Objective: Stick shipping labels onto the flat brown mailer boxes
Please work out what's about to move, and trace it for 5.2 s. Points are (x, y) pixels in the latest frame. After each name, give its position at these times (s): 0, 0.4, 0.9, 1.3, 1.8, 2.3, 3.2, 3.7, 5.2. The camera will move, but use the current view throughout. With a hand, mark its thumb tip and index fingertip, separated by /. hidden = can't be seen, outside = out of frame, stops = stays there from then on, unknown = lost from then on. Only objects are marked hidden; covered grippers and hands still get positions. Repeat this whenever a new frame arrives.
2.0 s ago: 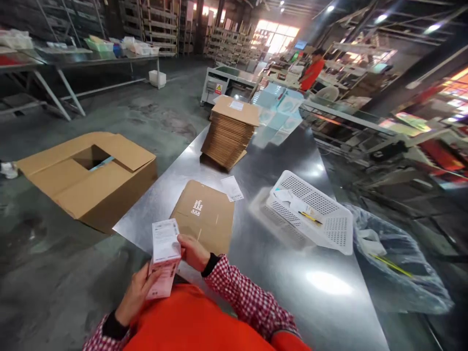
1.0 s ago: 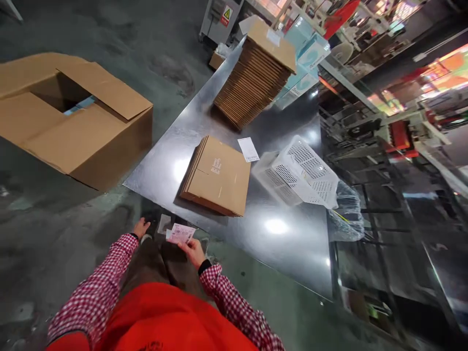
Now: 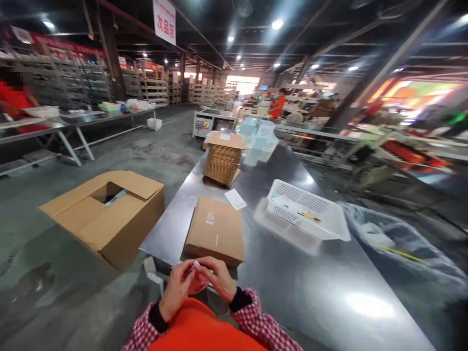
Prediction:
strip of shipping labels: (196, 279) (190, 286) (175, 287) (189, 279) (212, 275) (208, 261) (206, 257) (227, 250) (197, 261)
flat brown mailer box: (216, 227) (216, 227) (216, 227) (216, 227) (216, 227) (216, 227) (217, 233) (289, 272) (289, 272)
white shipping label: hidden hidden hidden (203, 260) (216, 249) (213, 223) (224, 222) (283, 255) (283, 255)
left hand: (196, 271)/(199, 266) (191, 276)/(192, 271) (176, 272)/(179, 270) (199, 265)/(204, 261) (215, 260)/(217, 266) (211, 244)/(210, 252) (204, 238)/(205, 243) (220, 235)/(220, 243) (203, 248)/(206, 253)
right hand: (195, 267)/(190, 265) (192, 270)/(189, 270) (243, 252)/(238, 254) (209, 261)/(199, 258) (224, 223)/(224, 231) (216, 216)/(217, 213) (251, 242)/(249, 246) (259, 251)/(259, 245) (218, 217)/(226, 207)

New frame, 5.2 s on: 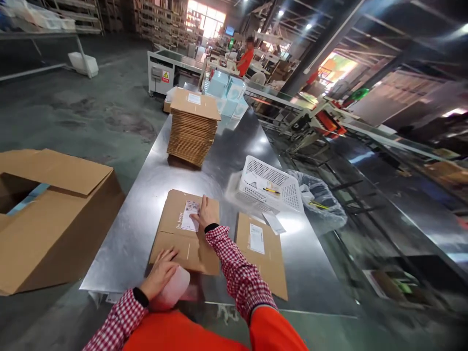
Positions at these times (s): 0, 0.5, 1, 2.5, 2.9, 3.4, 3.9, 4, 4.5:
strip of shipping labels: (171, 289) (161, 280) (187, 282) (177, 268) (167, 282) (164, 274) (176, 274) (178, 273) (153, 275)
flat brown mailer box: (186, 231) (188, 231) (252, 247) (262, 254) (262, 254) (262, 254) hidden hidden hidden
flat brown mailer box: hidden hidden (188, 232) (188, 232) (188, 232) (190, 233) (249, 250) (256, 256) (256, 256)
white shipping label: (190, 216) (193, 218) (250, 232) (257, 239) (257, 239) (257, 239) hidden hidden hidden
white shipping label: hidden hidden hidden (202, 218) (193, 218) (195, 217) (245, 232) (250, 240) (250, 240)
left hand: (176, 268)/(181, 271) (159, 257)/(161, 258) (186, 261)/(189, 260) (166, 264)/(164, 269) (166, 263)/(171, 268) (162, 255)/(166, 258) (175, 254)/(178, 255) (177, 253)/(180, 253) (151, 244)/(150, 228)
right hand: (192, 215)/(200, 201) (215, 227)/(217, 226) (272, 245)/(272, 242) (208, 210)/(208, 208) (189, 215)/(199, 203) unknown

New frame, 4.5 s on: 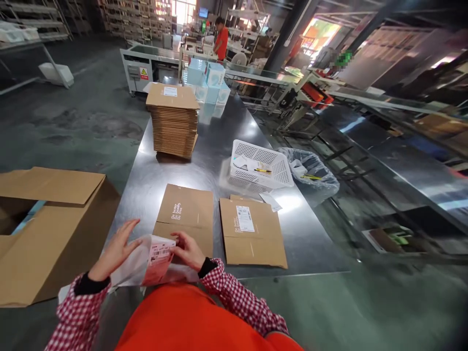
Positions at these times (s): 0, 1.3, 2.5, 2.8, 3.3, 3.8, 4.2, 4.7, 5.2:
strip of shipping labels: (152, 261) (164, 263) (180, 256) (163, 264) (172, 261) (170, 262) (164, 265) (161, 264) (174, 261)
flat brown mailer box: hidden hidden (185, 219) (185, 219) (185, 219) (185, 219) (185, 219) (185, 220) (244, 219)
white shipping label: hidden (190, 206) (253, 212) (253, 212) (253, 212) (253, 212) (253, 212) (253, 212) hidden
white shipping label: hidden hidden hidden hidden hidden (198, 209) (192, 210) (192, 210) (246, 207)
left hand: (145, 234)/(144, 221) (161, 249)/(167, 254) (176, 240)/(179, 246) (156, 245)/(153, 230) (173, 245)/(174, 235) (163, 245)/(164, 247) (162, 247)/(163, 254) (159, 244)/(159, 247) (174, 246)/(171, 256)
right hand: (169, 248)/(171, 235) (181, 205)/(187, 194) (211, 247)/(209, 234) (179, 261)/(175, 254) (179, 247)/(180, 245) (201, 203)/(204, 200) (188, 206)/(196, 196) (209, 228)/(211, 224) (265, 222)/(270, 217)

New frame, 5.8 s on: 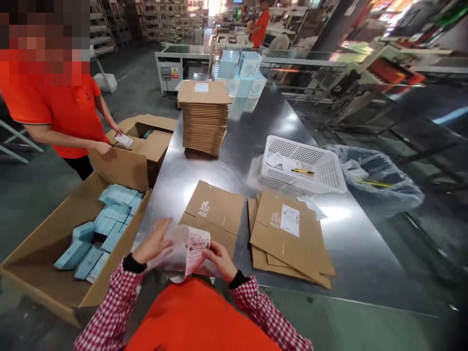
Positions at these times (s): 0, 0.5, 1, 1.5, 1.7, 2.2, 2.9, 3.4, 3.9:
strip of shipping labels: (186, 251) (194, 250) (193, 253) (184, 255) (186, 253) (193, 253) (175, 248) (187, 250) (186, 251)
flat brown mailer box: (212, 218) (212, 218) (212, 218) (212, 218) (212, 218) (229, 222) (287, 231) stops
white shipping label: hidden hidden (220, 208) (216, 210) (217, 208) (232, 209) (283, 216) stops
left hand: (179, 235)/(178, 218) (193, 239)/(193, 231) (187, 240)/(188, 243) (186, 239)/(188, 244) (183, 237)/(187, 240) (193, 238)/(197, 243) (170, 221)/(169, 218) (190, 235)/(190, 230) (182, 240)/(182, 244)
right hand: (202, 249)/(198, 244) (200, 241)/(200, 240) (224, 200)/(227, 196) (212, 203)/(217, 195) (235, 208)/(244, 205) (260, 227)/(263, 223) (191, 250)/(192, 245) (195, 239)/(197, 236) (223, 201)/(225, 199)

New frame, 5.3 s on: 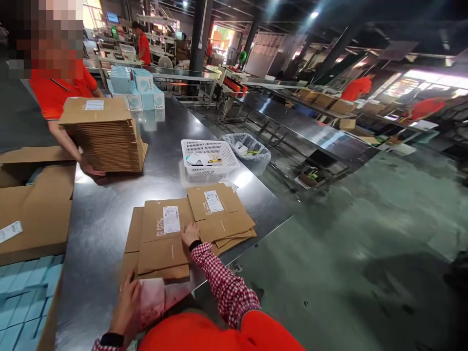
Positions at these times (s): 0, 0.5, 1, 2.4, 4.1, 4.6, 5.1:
strip of shipping labels: (150, 300) (138, 303) (146, 307) (125, 297) (121, 297) (102, 309) (113, 307)
flat brown mailer box: (167, 235) (153, 241) (214, 212) (196, 211) hidden hidden hidden
flat brown mailer box: hidden hidden (145, 248) (145, 248) hidden (205, 217) (205, 217)
white shipping label: (171, 219) (158, 226) (208, 201) (192, 203) hidden hidden hidden
white shipping label: hidden hidden hidden (143, 258) hidden (197, 208) (197, 208)
left hand: (141, 281)/(143, 281) (125, 281)/(124, 287) (132, 298)/(135, 295) (117, 286)/(124, 291) (108, 292)/(118, 287) (84, 293)/(87, 273) (111, 290)/(110, 282)
right hand: (183, 229)/(189, 223) (178, 242)/(180, 232) (221, 207)/(221, 203) (147, 240)/(146, 246) unknown

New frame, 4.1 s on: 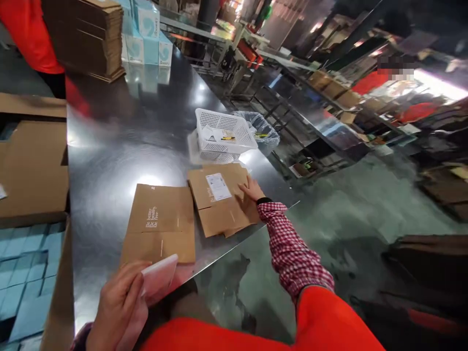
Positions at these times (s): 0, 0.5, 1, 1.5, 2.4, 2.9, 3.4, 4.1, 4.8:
strip of shipping labels: (156, 281) (132, 292) (143, 288) (151, 294) (142, 287) (148, 293) (138, 292) (143, 283) (142, 294)
flat brown mailer box: (160, 226) (160, 226) (160, 226) (160, 226) (156, 226) (223, 198) (228, 195) stops
white shipping label: hidden hidden hidden (166, 208) (161, 209) (216, 186) (222, 184) stops
white shipping label: hidden hidden hidden hidden hidden hidden (150, 280) (144, 276) (153, 212)
left hand: (142, 276)/(149, 269) (108, 275)/(104, 252) (139, 271)/(133, 261) (134, 279)/(137, 277) (127, 268)/(131, 269) (132, 281)/(140, 277) (106, 279)/(100, 256) (133, 269)/(132, 262) (131, 273)/(138, 271)

